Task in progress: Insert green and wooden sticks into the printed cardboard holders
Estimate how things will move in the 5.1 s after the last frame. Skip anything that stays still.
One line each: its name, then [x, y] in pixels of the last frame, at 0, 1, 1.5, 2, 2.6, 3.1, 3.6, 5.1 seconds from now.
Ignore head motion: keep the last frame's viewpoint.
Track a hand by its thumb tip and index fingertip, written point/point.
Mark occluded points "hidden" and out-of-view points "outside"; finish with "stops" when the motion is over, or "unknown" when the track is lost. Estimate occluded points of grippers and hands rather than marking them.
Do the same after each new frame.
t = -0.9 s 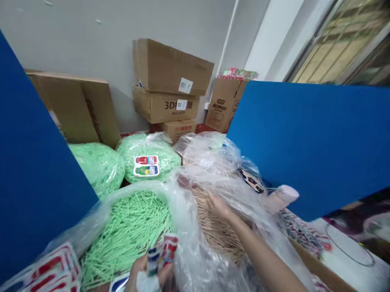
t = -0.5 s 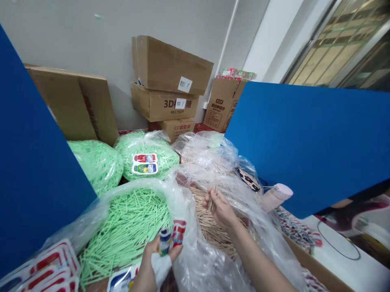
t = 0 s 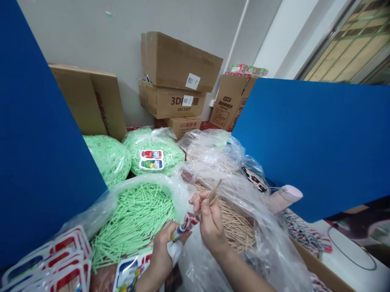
printed cola and lemon-lime pouch: [184, 227] [141, 220] [142, 225] [144, 225] [146, 226] [139, 221] [147, 226] [149, 225]
bunch of green sticks: hidden hidden hidden hidden hidden [171, 208] [173, 188] hidden
left hand: [186, 231]/[182, 240] [138, 228]/[130, 238] [139, 233]/[132, 242] [140, 233]/[133, 242] [142, 233]/[136, 241] [134, 231]/[129, 240] [143, 238]/[138, 246] [143, 238]/[144, 240]
right hand: [206, 201]/[200, 199] [148, 214]/[141, 208] [179, 240]/[170, 228] [175, 238]/[169, 238] [169, 234]/[172, 235] [170, 206]/[167, 209] [171, 184]/[170, 185] [166, 200]/[160, 193]

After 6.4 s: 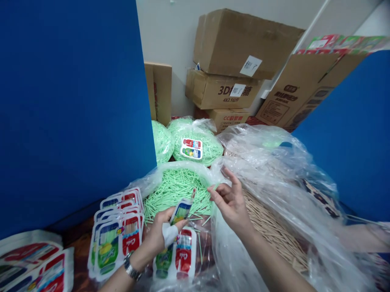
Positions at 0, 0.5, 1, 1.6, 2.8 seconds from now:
printed cola and lemon-lime pouch: [182, 211] [186, 217] [185, 218] [183, 219] [118, 241]
printed cola and lemon-lime pouch: [175, 255] [175, 255] [175, 255] [175, 255] [179, 233]
left hand: [185, 221]/[181, 225] [184, 223]/[180, 229] [185, 225]/[180, 230] [184, 225]/[182, 227] [138, 238]/[124, 217]
right hand: [213, 193]/[224, 170] [204, 199]/[211, 178] [198, 203]/[200, 185] [196, 212]/[190, 192] [189, 220]/[191, 224]

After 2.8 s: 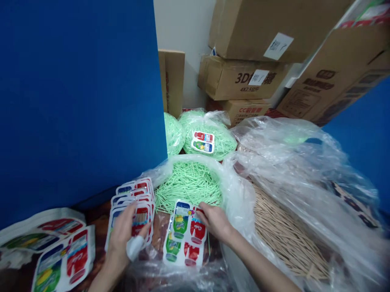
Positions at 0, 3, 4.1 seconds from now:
printed cola and lemon-lime pouch: [189, 223] [237, 222] [246, 218]
bunch of wooden sticks: hidden [285, 193] [296, 203]
left hand: [150, 224]/[138, 203] [248, 231]/[240, 229] [248, 224]/[240, 228]
right hand: [199, 212]/[201, 216] [289, 185]/[279, 183] [295, 203]/[284, 197]

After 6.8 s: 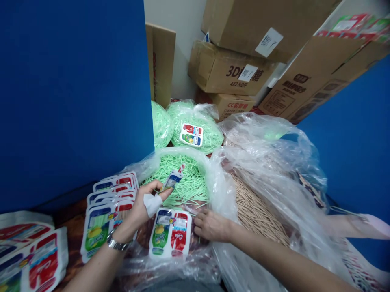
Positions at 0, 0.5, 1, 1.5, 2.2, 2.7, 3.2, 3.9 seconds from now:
printed cola and lemon-lime pouch: [174, 179] [179, 181] [179, 183] [180, 184] [178, 187] [184, 185] [183, 189] [181, 191]
bunch of green sticks: hidden hidden hidden hidden [204, 177] [212, 172] [193, 176] hidden
left hand: [169, 190]/[160, 195] [173, 191]/[164, 197] [175, 192]/[166, 199] [175, 193]/[166, 199] [176, 196]/[165, 202] [181, 198]/[176, 203] [181, 196]/[180, 200] [180, 194]/[175, 181]
right hand: [198, 229]/[201, 230] [203, 204]/[200, 198] [201, 196]/[199, 196] [200, 190]/[198, 192] [205, 170]/[202, 171] [209, 168]/[204, 166] [193, 177]/[186, 171] [197, 179]/[195, 182]

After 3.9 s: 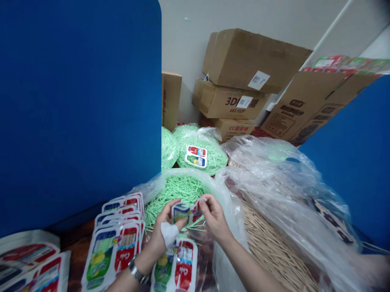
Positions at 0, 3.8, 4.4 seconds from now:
printed cola and lemon-lime pouch: [175, 267] [205, 238] [222, 230]
left hand: [186, 218]/[181, 203] [214, 252]/[210, 239] [227, 237]/[223, 240]
right hand: [202, 201]/[200, 205] [244, 202]/[243, 201] [276, 207]/[267, 204]

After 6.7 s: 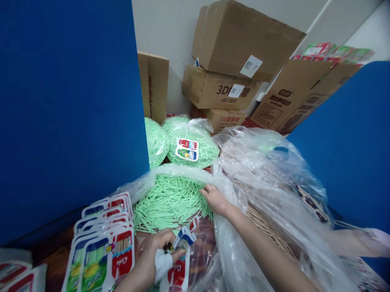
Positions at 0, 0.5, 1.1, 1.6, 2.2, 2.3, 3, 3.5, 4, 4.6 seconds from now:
printed cola and lemon-lime pouch: [185, 236] [189, 240] [184, 233] [170, 228] [166, 222] [165, 222] [183, 217] [182, 213] [181, 210] [170, 208]
bunch of green sticks: hidden hidden [202, 189] [204, 205] [199, 203] [198, 203] [208, 192] [207, 197] [192, 203] hidden
left hand: [182, 249]/[171, 256] [185, 252]/[173, 258] [181, 245]/[171, 253] [170, 237]/[159, 244] [166, 231]/[157, 239] [166, 231]/[156, 239] [181, 229]/[178, 237] [181, 227]/[181, 235] [177, 223]/[183, 225] [171, 221]/[167, 227]
right hand: [210, 198]/[200, 194] [208, 202]/[206, 202] [202, 195]/[202, 198] [198, 201]/[196, 201] [195, 199]/[193, 201] [194, 198]/[192, 202] [207, 190]/[201, 190] [201, 199]/[191, 203] [192, 210]/[184, 205] [197, 194]/[193, 193]

